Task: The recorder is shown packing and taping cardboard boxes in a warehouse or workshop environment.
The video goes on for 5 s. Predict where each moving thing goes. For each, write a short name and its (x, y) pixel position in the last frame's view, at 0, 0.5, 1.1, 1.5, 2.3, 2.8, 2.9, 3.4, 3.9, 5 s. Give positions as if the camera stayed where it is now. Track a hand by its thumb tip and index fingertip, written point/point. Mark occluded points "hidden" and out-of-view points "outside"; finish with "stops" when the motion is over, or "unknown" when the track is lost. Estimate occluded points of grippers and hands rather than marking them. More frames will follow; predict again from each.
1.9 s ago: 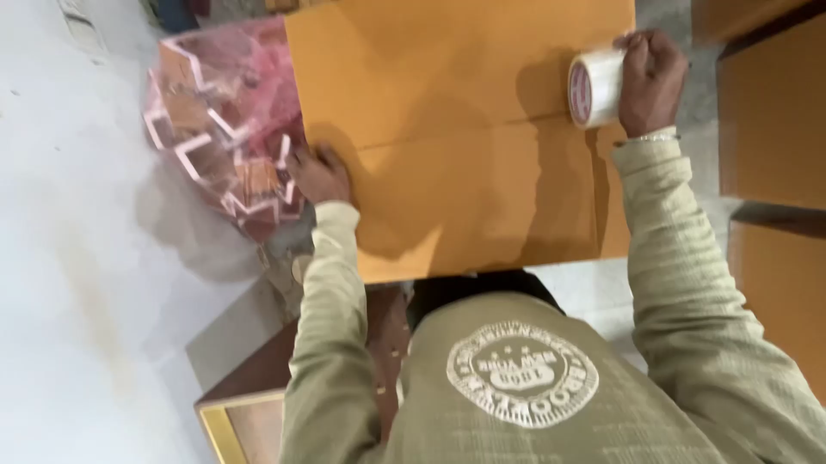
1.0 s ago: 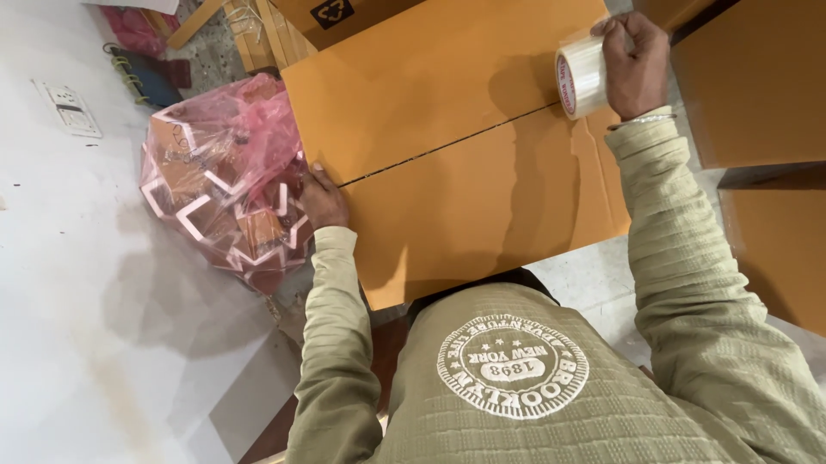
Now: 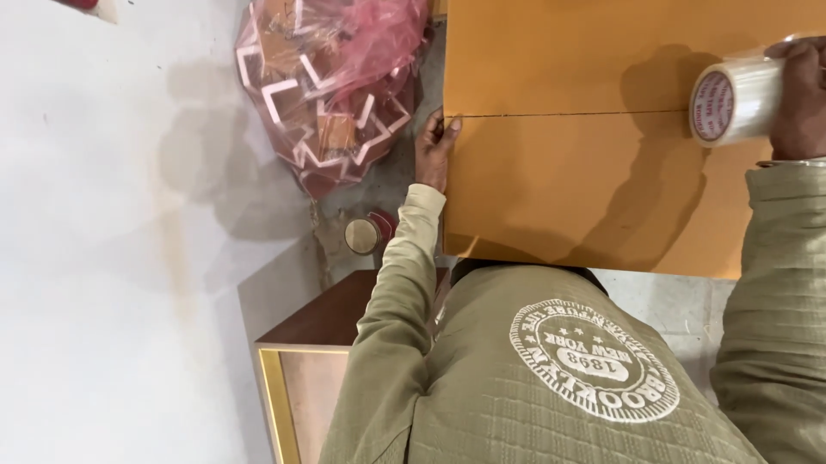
roll of clear packing tape: (733, 101) (721, 114) (726, 99) (657, 64) (656, 7) (659, 25) (660, 24) (656, 30) (655, 26) (605, 313)
orange-brown cardboard box: (607, 119) (593, 130) (618, 121) (635, 97) (634, 120) stops
left hand: (456, 121)/(455, 105) (608, 244)/(631, 193) (597, 175)/(588, 113) (590, 171)/(589, 107) outside outside outside outside outside (587, 161)/(585, 118)
right hand: (799, 54)/(783, 51) (822, 101)/(813, 121) (784, 56)/(761, 63) (693, 50)/(673, 54) (653, 45)/outside (653, 52)/(719, 3) (656, 51)/(720, 2) (677, 44)/(669, 51) (696, 38)/(665, 58) (602, 307)/(605, 295)

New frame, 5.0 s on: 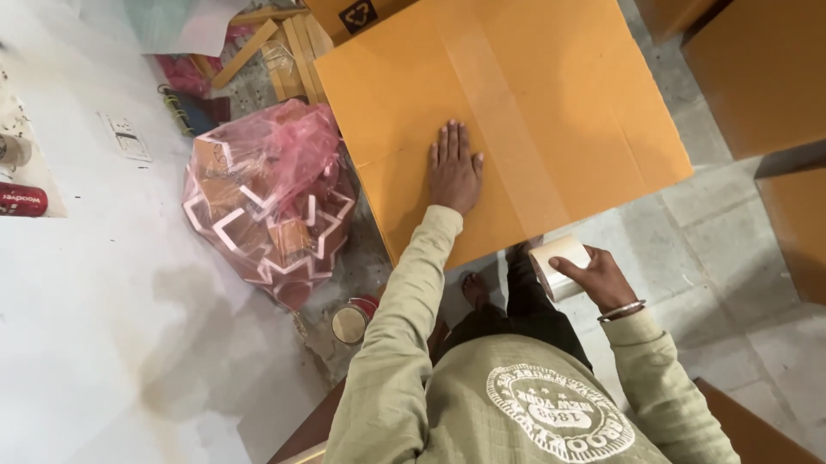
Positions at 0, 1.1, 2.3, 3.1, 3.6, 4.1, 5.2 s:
roll of clear packing tape: (560, 267) (545, 261) (537, 287) (525, 242) (476, 280) (498, 191) (393, 145)
left hand: (480, 153)/(460, 123) (503, 26)/outside (557, 253)/(552, 252) (455, 296)/(461, 289) (477, 277)/(465, 252) (376, 185)/(371, 195) (355, 176)/(355, 189)
right hand: (552, 261)/(553, 252) (540, 262)/(537, 254) (553, 260)/(543, 260) (545, 241)/(552, 233) (483, 302)/(476, 248) (507, 195)/(469, 156) (376, 137)/(373, 123)

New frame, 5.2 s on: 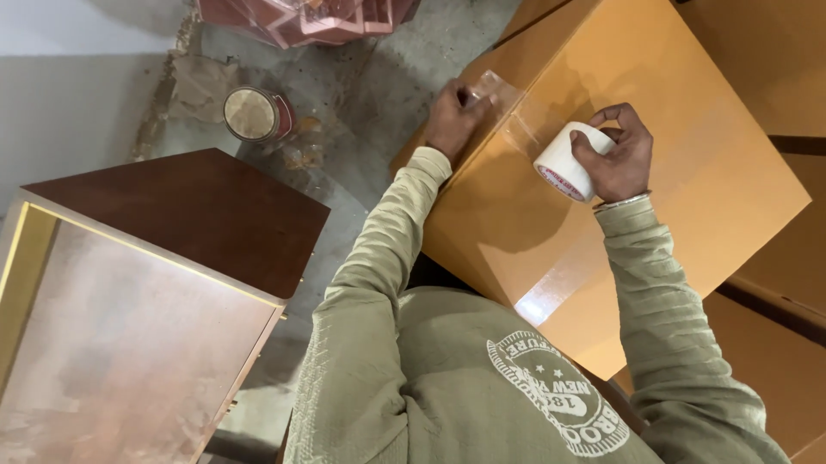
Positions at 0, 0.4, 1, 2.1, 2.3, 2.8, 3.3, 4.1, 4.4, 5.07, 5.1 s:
roll of clear packing tape: (573, 161) (575, 161) (574, 166) (715, 309) (687, 294) (683, 296) (672, 284) (723, 294) (742, 329) (695, 349) (708, 357)
left hand: (492, 99)/(469, 99) (518, 118)/(528, 80) (488, 96)/(500, 86) (594, 244)/(609, 151) (669, 312)/(683, 230) (596, 118)/(551, 73) (701, 348)/(703, 297) (702, 278)/(691, 276) (638, 298)/(650, 282) (750, 379)/(764, 348) (755, 382)/(766, 350)
right hand: (576, 136)/(594, 123) (579, 139)/(595, 127) (586, 142)/(604, 132) (708, 311)/(703, 282) (677, 299)/(673, 267) (674, 297)/(669, 271) (667, 286)/(669, 258) (692, 300)/(684, 291) (758, 326)/(758, 313) (708, 352)/(709, 334) (723, 360)/(725, 342)

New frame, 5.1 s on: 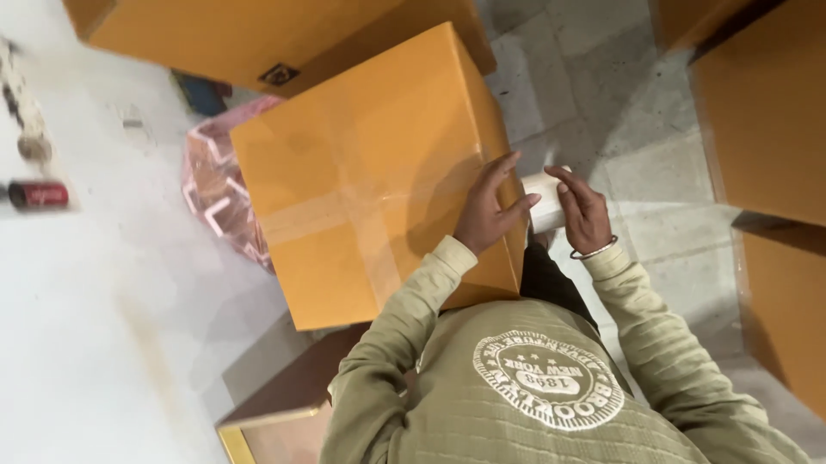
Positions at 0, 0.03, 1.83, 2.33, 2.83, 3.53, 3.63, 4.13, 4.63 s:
roll of clear packing tape: (547, 200) (547, 199) (515, 280) (527, 310) (516, 306) (532, 287) (534, 284) (544, 293) (521, 308)
left hand: (536, 200)/(524, 161) (536, 200)/(525, 162) (459, 45)/(458, 48) unknown
right hand: (558, 190)/(546, 173) (562, 187)/(550, 170) (520, 273)/(539, 256) (515, 304)/(532, 300) (519, 293)/(531, 288) (518, 300)/(540, 273) (521, 291)/(550, 266) (533, 313)/(552, 276) (527, 292)/(525, 285)

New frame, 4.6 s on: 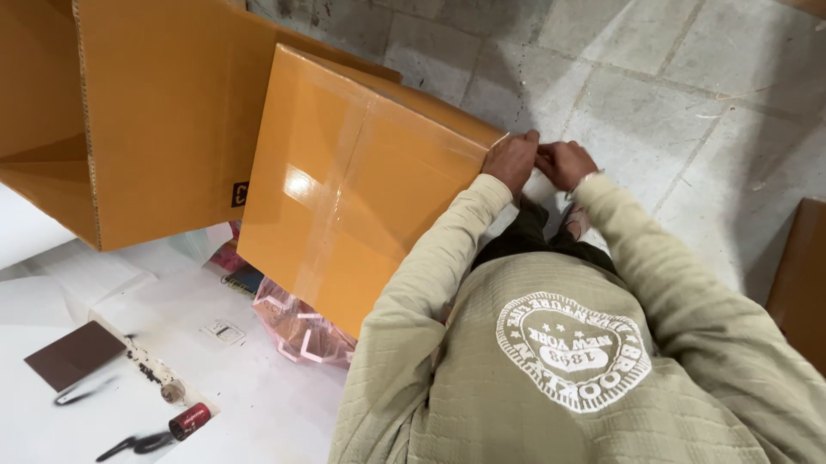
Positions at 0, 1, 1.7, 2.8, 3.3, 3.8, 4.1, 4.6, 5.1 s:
roll of clear packing tape: (542, 184) (514, 168) (490, 129) hidden hidden (413, 319) (352, 341) (286, 350) (304, 349)
left hand: (528, 152)/(527, 146) (468, 161)/(470, 143) (472, 134)/(467, 121) (358, 39)/(323, 26) (322, 265)/(296, 276) (305, 282)/(287, 296) (317, 310)/(305, 302) (282, 318)/(285, 314) (236, 241)/(242, 247)
right hand: (531, 165)/(527, 164) (516, 150)/(521, 138) (476, 101)/(477, 104) unknown

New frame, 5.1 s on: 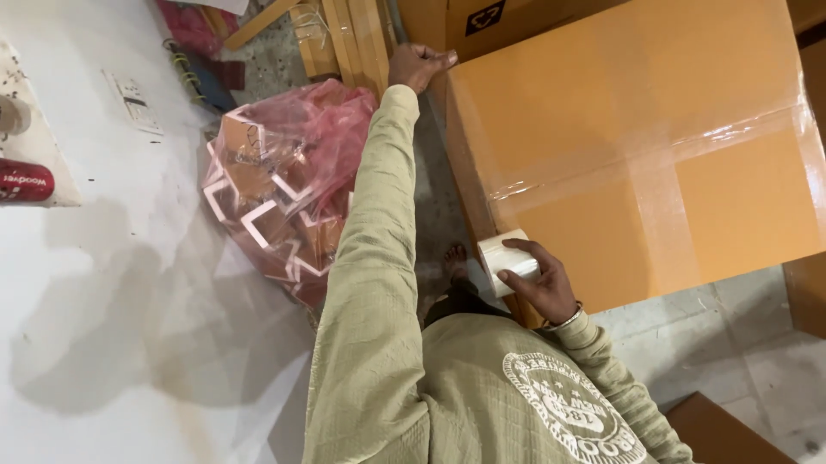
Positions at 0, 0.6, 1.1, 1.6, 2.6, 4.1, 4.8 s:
roll of clear packing tape: (508, 262) (508, 245) (504, 242) (528, 347) (528, 338) (598, 388) (663, 237)
left hand: (454, 53)/(440, 65) (438, 73)/(441, 76) (432, 90)/(439, 92) (429, 89)/(428, 101) (473, 111)/(463, 94) (529, 368)/(526, 320) (533, 346)/(532, 330)
right hand: (502, 274)/(507, 243) (500, 261)/(512, 223) (503, 255)/(508, 233) (522, 354)/(533, 342) (519, 324)/(533, 312) (611, 376)/(608, 370) (631, 250)/(627, 245)

